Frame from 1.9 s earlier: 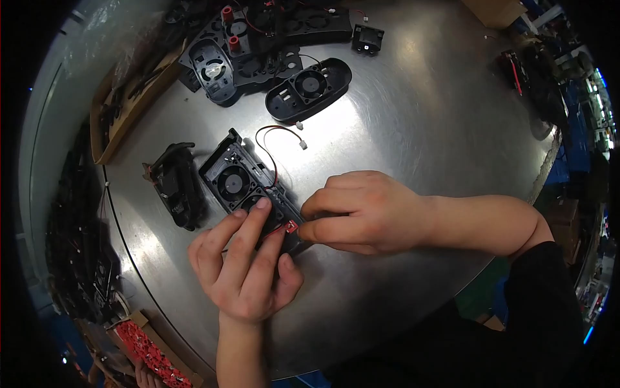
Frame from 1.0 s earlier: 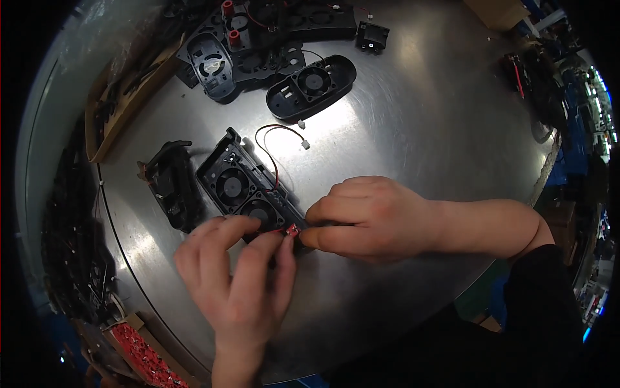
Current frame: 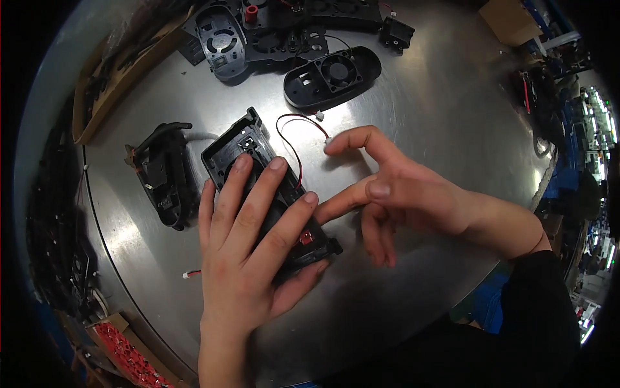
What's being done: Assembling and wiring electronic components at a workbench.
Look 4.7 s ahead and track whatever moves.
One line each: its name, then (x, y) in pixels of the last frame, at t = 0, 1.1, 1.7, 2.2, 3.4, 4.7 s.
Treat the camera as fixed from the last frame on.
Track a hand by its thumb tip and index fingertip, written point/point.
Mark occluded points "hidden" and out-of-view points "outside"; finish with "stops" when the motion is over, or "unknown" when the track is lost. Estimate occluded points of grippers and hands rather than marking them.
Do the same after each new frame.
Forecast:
black rectangular dual-fan housing with wires: (268, 194) (267, 196) (266, 196) (270, 195) (292, 168) (293, 179)
left hand: (319, 257)/(311, 198) (321, 255)/(306, 193) (318, 254)/(309, 192) (317, 254)/(307, 194) (324, 213)/(324, 178) (305, 197)/(303, 169)
right hand: (365, 190)/(336, 155) (347, 261)/(314, 235) (344, 264)/(308, 236) (342, 262)/(310, 234) (370, 164)/(374, 157) (363, 162)/(357, 157)

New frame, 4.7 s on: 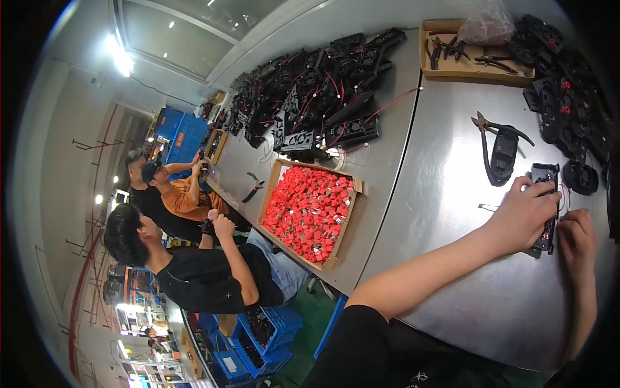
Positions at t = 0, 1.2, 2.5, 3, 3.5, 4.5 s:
black rectangular dual-fan housing with wires: (544, 209) (540, 209) (539, 205) (542, 207) (543, 209) (561, 209)
left hand: (542, 222)/(552, 207) (535, 225)/(540, 221) (537, 224)/(545, 218) (539, 231)/(546, 221) (539, 259)/(556, 226) (545, 253)/(557, 222)
right hand: (562, 233)/(565, 226) (552, 248)/(556, 238) (541, 260)/(544, 244) (537, 267)/(544, 248) (560, 228)/(556, 212) (544, 121)/(536, 104)

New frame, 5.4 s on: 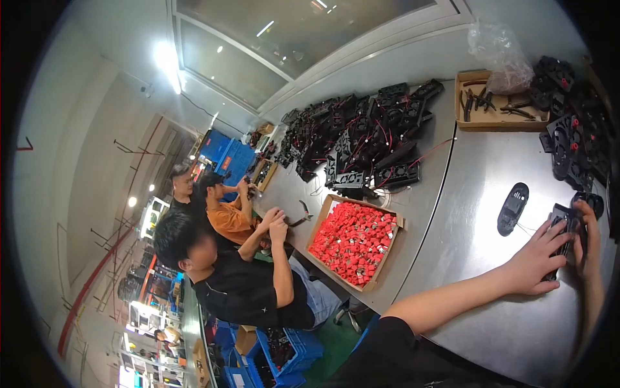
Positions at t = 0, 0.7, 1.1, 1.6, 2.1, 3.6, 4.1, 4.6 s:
black rectangular dual-fan housing with wires: (559, 241) (560, 260) (561, 262) (553, 254) (552, 252) (560, 242) (557, 243) (564, 249)
black-handled cutting pliers: (581, 233) hidden hidden hidden hidden (608, 214) (599, 183) hidden
left hand: (551, 287)/(559, 263) (546, 287)/(553, 281) (546, 285)/(552, 265) (541, 277)/(556, 247) (542, 272)/(549, 230) (552, 258)/(546, 229) (547, 262)/(543, 229) (551, 267)/(548, 237)
right hand: (581, 235)/(583, 213) (561, 278)/(567, 229) (557, 278)/(569, 237) (552, 271)/(568, 239) (551, 271)/(569, 240) unknown

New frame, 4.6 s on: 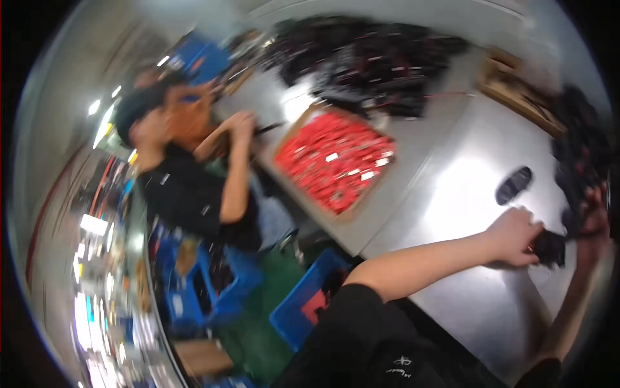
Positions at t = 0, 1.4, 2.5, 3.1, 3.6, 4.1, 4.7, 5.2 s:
black rectangular dual-fan housing with wires: (545, 247) (554, 252) (528, 257) (527, 257) (527, 256) (528, 256) (528, 256) (533, 260)
black-handled cutting pliers: hidden (565, 231) (554, 229) (551, 230) (551, 228) (549, 231) (561, 228) (563, 225)
left hand: (530, 259)/(533, 229) (516, 255)/(526, 224) (528, 262)/(526, 245) (528, 261)/(533, 235) (529, 258)/(533, 236) (529, 259)/(532, 236) (522, 265)/(536, 243) (521, 266)/(537, 240)

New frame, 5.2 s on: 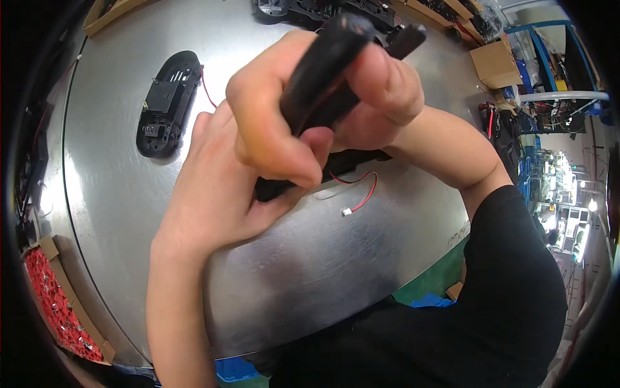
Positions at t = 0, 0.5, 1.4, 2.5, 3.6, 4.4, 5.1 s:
black rectangular dual-fan housing with wires: (315, 165) (328, 162) (308, 158) (308, 156) (306, 163) (329, 118) (312, 154)
black-handled cutting pliers: (325, 97) (354, 139) (374, 162) (334, 145) (315, 152) (367, 204) (330, 127)
left hand: (302, 188)/(294, 133) (297, 185)/(302, 142) (319, 177)/(299, 130) (311, 167)/(290, 127) (311, 166)/(290, 128) (307, 167)/(284, 128) (314, 164)/(283, 137)
right hand: (393, 73)/(317, 184) (453, 154)/(367, 215) (601, 259)/(312, 86) (416, 176)/(308, 90) (477, 203)/(294, 92) (413, 289)/(348, 172) (330, 151)/(272, 88)

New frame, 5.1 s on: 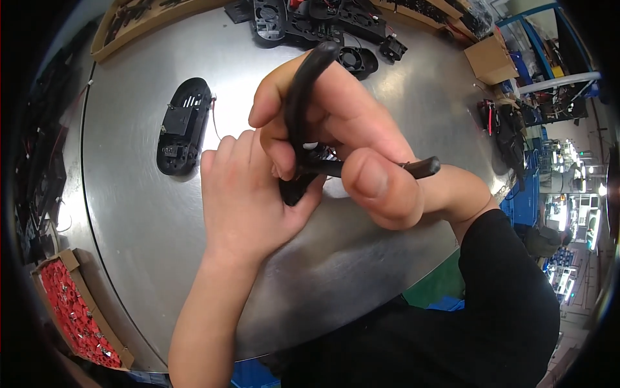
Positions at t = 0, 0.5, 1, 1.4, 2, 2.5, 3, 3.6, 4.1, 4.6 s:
black rectangular dual-fan housing with wires: (310, 170) (317, 132) (320, 136) (302, 148) (274, 168) (272, 173) (287, 173) (254, 126) (178, 111) (220, 117)
black-handled cutting pliers: (312, 150) (356, 196) (371, 92) (309, 103) (306, 137) (300, 98) (306, 122) (327, 102) hidden hidden
left hand: (313, 179)/(282, 156) (299, 188)/(277, 155) (315, 178)/(286, 156) (298, 184)/(283, 129) (262, 146)/(233, 103) (273, 179)/(266, 114) (287, 199)/(278, 155) (262, 158)/(211, 101) (215, 118)/(183, 97) (241, 143)/(186, 99)
right hand: (310, 173)/(261, 119) (421, 270)/(307, 183) (343, 108)/(318, 63) (319, 111)/(314, 93) (310, 155)/(311, 134) (295, 112)/(290, 85) (313, 145)/(300, 135) (300, 94)/(285, 84) (316, 93)/(303, 98) (358, 131)/(315, 114)

